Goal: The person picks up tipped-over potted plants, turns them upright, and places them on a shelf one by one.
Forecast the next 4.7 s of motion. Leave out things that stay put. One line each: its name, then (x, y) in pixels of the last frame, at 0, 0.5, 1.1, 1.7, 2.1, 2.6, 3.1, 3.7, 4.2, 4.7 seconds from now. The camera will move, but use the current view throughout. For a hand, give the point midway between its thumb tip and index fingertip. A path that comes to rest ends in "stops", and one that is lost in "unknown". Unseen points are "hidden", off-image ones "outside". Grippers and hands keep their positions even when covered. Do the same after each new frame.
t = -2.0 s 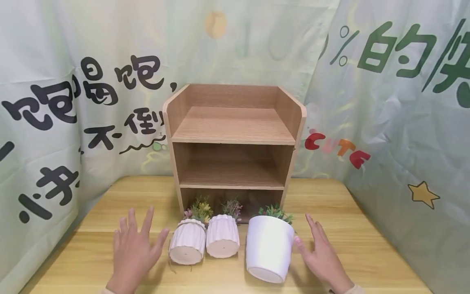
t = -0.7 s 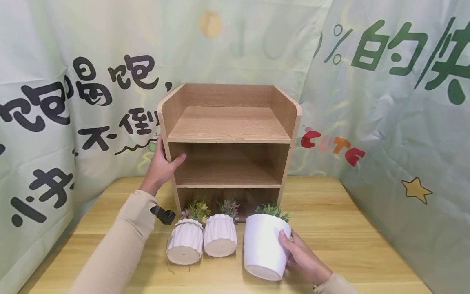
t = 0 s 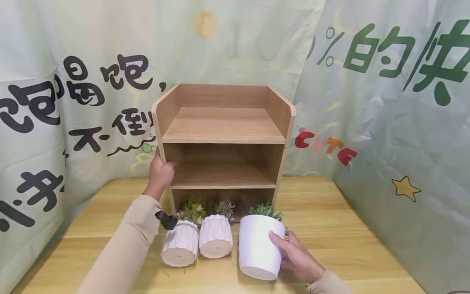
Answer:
large white pot with red flowers: (261, 245) (261, 245) (263, 245) (266, 241) (267, 237) (268, 228) (270, 220) (272, 207) (272, 196) (273, 185)
right hand: (280, 234) (281, 233) (284, 233) (287, 229) (288, 223) (290, 215) (292, 207) (295, 194) (296, 185) (296, 174)

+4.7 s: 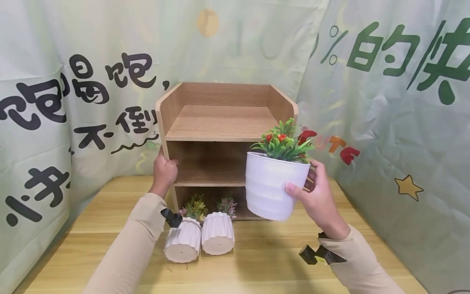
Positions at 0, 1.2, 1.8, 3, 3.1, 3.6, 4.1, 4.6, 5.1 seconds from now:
large white pot with red flowers: (275, 183) (277, 157) (278, 146) (275, 125) (274, 125) (271, 118) (270, 113) (269, 111) (266, 110)
right hand: (298, 173) (302, 148) (303, 136) (298, 116) (297, 115) (294, 109) (291, 105) (288, 102) (280, 103)

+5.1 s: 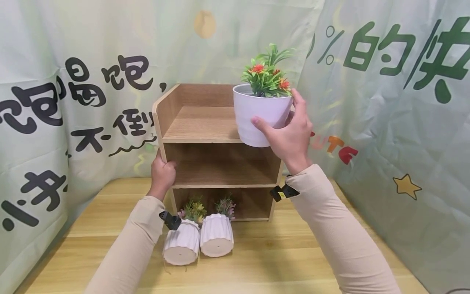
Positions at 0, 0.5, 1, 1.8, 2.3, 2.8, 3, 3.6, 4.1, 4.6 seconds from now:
large white pot with red flowers: (262, 111) (261, 109) (261, 108) (264, 106) (263, 104) stops
right hand: (276, 103) (274, 101) (271, 100) (259, 108) (255, 112) (255, 114) (255, 115) (258, 123) (258, 141) (248, 165)

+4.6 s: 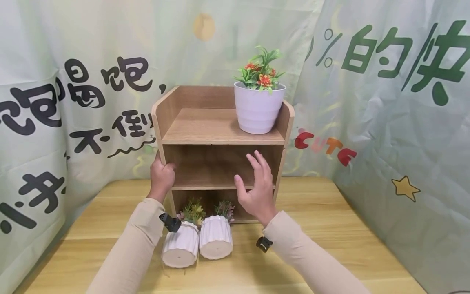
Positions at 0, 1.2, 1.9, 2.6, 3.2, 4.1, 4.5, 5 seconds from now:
right hand: (246, 167) (228, 216) (217, 230) (217, 236) stops

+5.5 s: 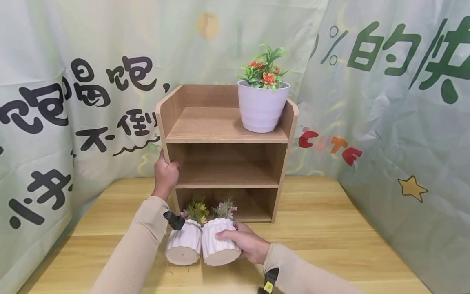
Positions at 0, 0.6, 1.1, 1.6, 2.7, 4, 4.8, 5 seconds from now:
small ribbed white pot with pink flowers: (220, 239) (221, 240) (222, 241) (221, 239) (220, 225) (219, 202) (223, 186) (223, 184)
right hand: (224, 233) (224, 234) (226, 234) (225, 232) (225, 218) (225, 197) (229, 181) (229, 178)

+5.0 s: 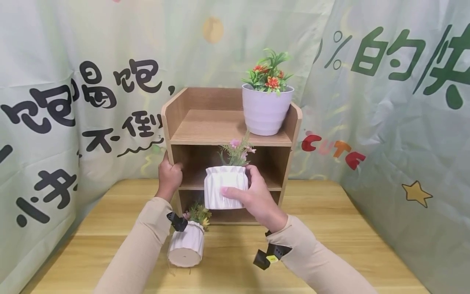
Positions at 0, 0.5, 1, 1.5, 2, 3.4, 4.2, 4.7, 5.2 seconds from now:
small ribbed white pot with pink flowers: (226, 186) (227, 182) (229, 174) (228, 165) (230, 157) (232, 136) (231, 125) (228, 123) (228, 120)
right hand: (233, 180) (234, 174) (237, 167) (237, 159) (239, 151) (240, 131) (238, 119) (235, 119) (233, 118)

